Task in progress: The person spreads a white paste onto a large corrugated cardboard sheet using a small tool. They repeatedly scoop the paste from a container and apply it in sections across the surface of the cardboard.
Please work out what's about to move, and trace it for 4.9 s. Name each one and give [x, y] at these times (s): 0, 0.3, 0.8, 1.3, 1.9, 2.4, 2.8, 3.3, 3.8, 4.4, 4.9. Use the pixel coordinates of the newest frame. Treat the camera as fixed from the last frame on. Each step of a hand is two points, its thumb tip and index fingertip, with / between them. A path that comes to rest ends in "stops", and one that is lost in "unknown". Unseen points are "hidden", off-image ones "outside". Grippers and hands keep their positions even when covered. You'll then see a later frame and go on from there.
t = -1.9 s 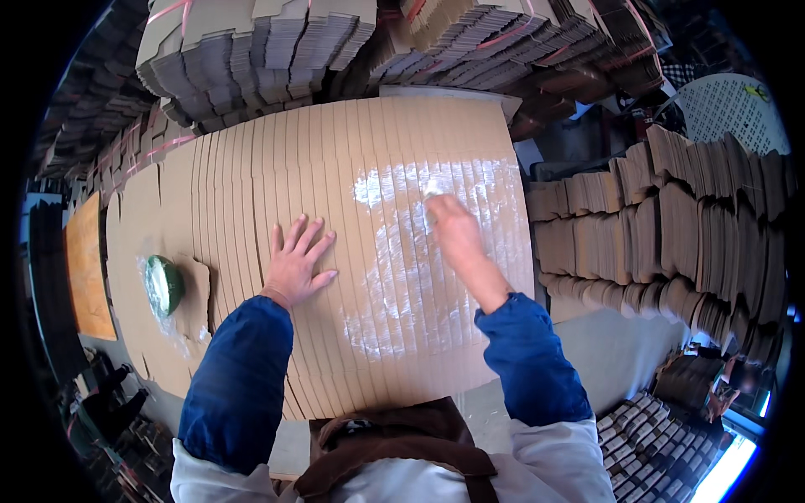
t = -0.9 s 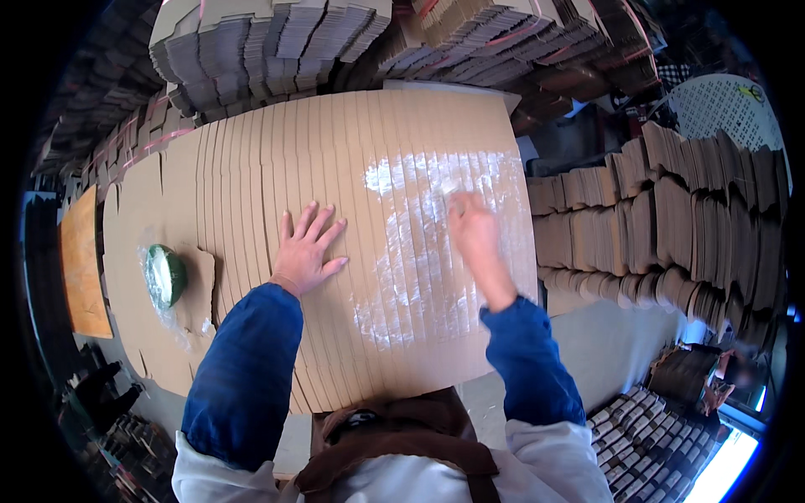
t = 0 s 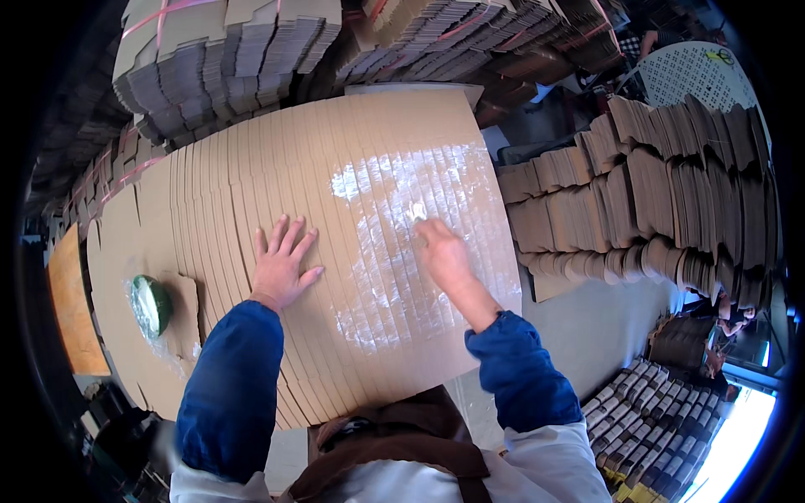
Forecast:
small wooden-handled paintbrush: [420, 220] [448, 181] [477, 150] [512, 181] [493, 205] [521, 224] [464, 249] [470, 244] [505, 192] [492, 156] [470, 146]
right hand: [434, 234]/[429, 221] [454, 195]/[450, 184] [477, 150]/[476, 148] [516, 180]/[515, 178] [497, 208]/[495, 203] [523, 232]/[523, 227] [480, 259]/[480, 250] [476, 245]/[477, 237] [499, 205]/[498, 193] [493, 159]/[493, 154] [469, 141]/[466, 142]

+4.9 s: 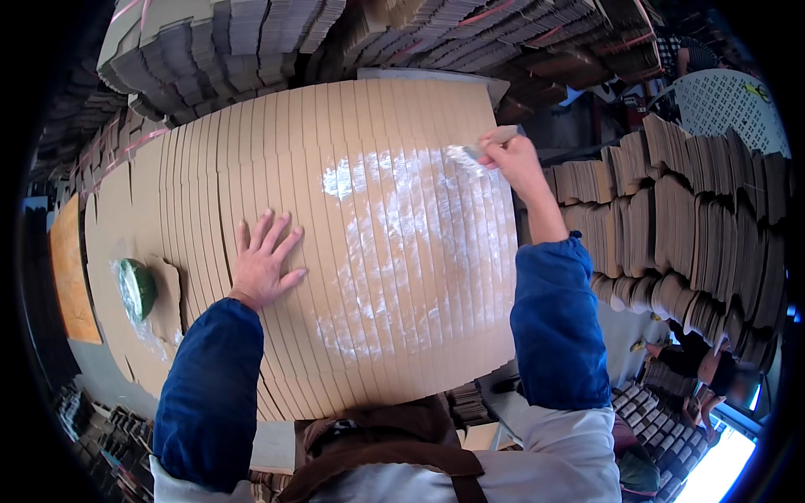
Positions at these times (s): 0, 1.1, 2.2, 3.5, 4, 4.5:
small wooden-handled paintbrush: [485, 147] [502, 141] [509, 148] [497, 141] [445, 135] [451, 140]
right hand: [485, 142]/[481, 143] [506, 134]/[507, 137] [511, 144]/[512, 147] [499, 133]/[502, 138] [447, 130]/[450, 134] [455, 131]/[463, 137]

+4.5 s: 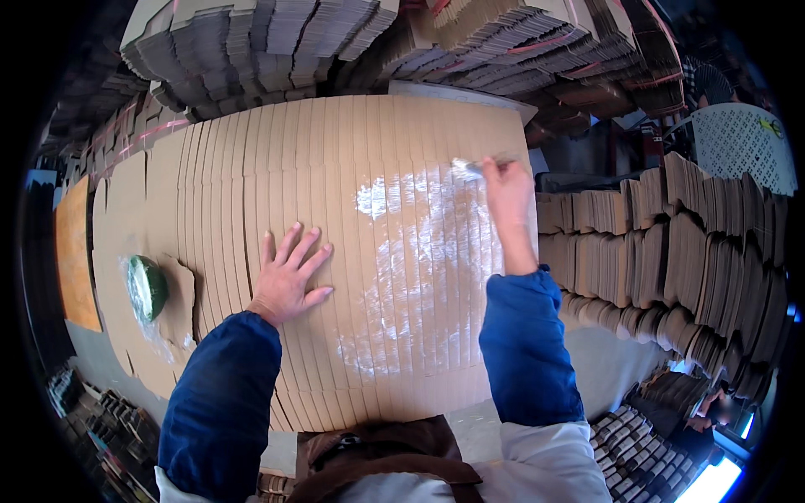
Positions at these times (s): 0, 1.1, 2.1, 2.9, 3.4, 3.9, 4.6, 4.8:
small wooden-handled paintbrush: [481, 167] [488, 173] [515, 205] [518, 196] [554, 182] [560, 179] [565, 168] [551, 172]
right hand: [486, 159]/[492, 165] [486, 168]/[492, 172] [512, 209]/[515, 198] [518, 215]/[512, 199] [558, 178]/[555, 174] [560, 172]/[562, 173] [567, 162]/[566, 164] [552, 164]/[552, 167]

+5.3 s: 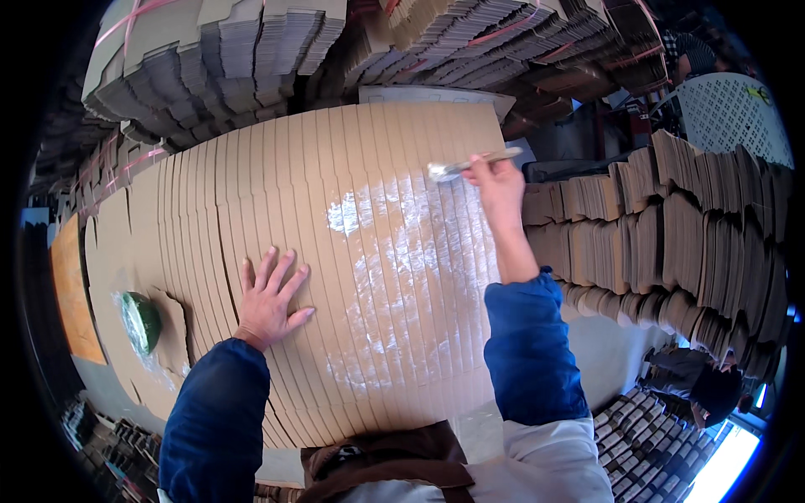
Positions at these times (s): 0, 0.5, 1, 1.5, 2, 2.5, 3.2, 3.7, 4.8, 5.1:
small wooden-handled paintbrush: [470, 163] [497, 160] [434, 201] [435, 206] [444, 214] [442, 230] [456, 208] [466, 268] [474, 320] [501, 290]
right hand: [474, 155]/[473, 158] [497, 153]/[499, 159] [438, 197]/[441, 195] [433, 227]/[425, 209] [443, 238]/[433, 222] [444, 255]/[434, 240] [454, 220]/[455, 209] [466, 286]/[468, 269] [469, 345]/[468, 330] [491, 312]/[489, 301]

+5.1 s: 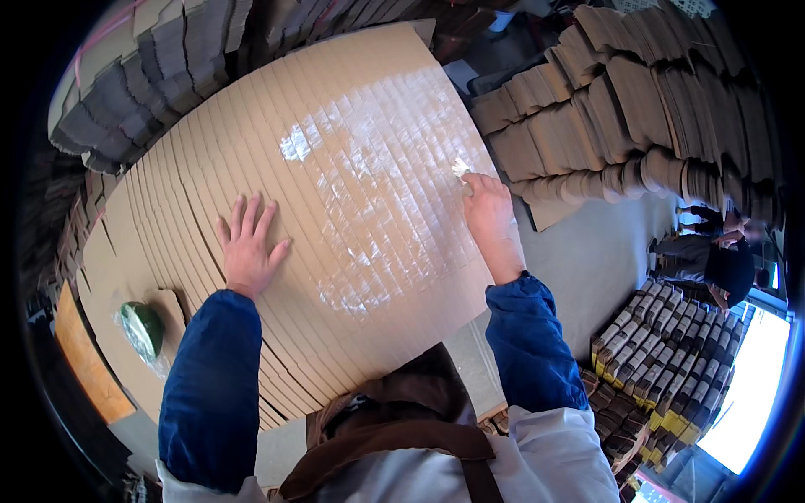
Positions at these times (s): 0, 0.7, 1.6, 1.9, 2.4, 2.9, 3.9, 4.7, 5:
small wooden-handled paintbrush: [465, 176] [451, 148] [479, 103] [580, 196] [542, 231] [514, 213] [502, 148] [130, 316] [146, 303]
left hand: [285, 246]/[270, 206] [280, 250]/[266, 210] [285, 250]/[272, 208] [282, 241]/[266, 202] [310, 343]/[287, 302] [314, 351]/[283, 311] [323, 348]/[288, 309] [198, 373]/[178, 367] [195, 366]/[174, 357]
right hand: [463, 201]/[457, 190] [455, 165]/[448, 153] [481, 112]/[480, 105] [580, 197]/[581, 191] [541, 234]/[542, 227] [515, 219]/[517, 209] [504, 154]/[504, 145] [132, 323]/[130, 314] [150, 309]/[146, 301]

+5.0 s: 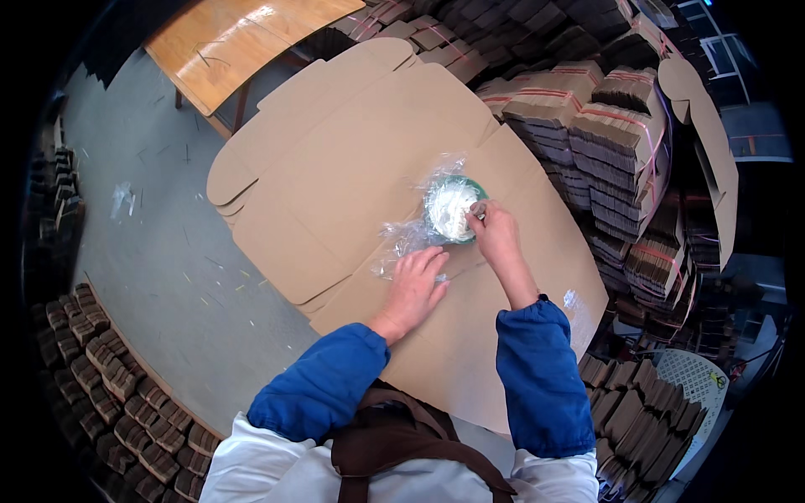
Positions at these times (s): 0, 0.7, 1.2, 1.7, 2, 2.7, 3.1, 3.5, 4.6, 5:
small wooden-handled paintbrush: [475, 211] [495, 214] [566, 344] [538, 316] [545, 316] [550, 308] [571, 282] [569, 310] [476, 210] [498, 212]
left hand: [445, 284]/[444, 257] [438, 305]/[442, 284] [455, 331]/[464, 313] [467, 297]/[480, 279] [463, 301]/[475, 281] unknown
right hand: [470, 215]/[475, 210] [512, 220]/[501, 224] [579, 355]/[575, 349] [545, 319]/[541, 311] [549, 318]/[545, 312] [550, 306]/[550, 304] [574, 288]/[573, 288] [570, 309]/[568, 310] [471, 213]/[480, 208] [515, 208]/[504, 212]

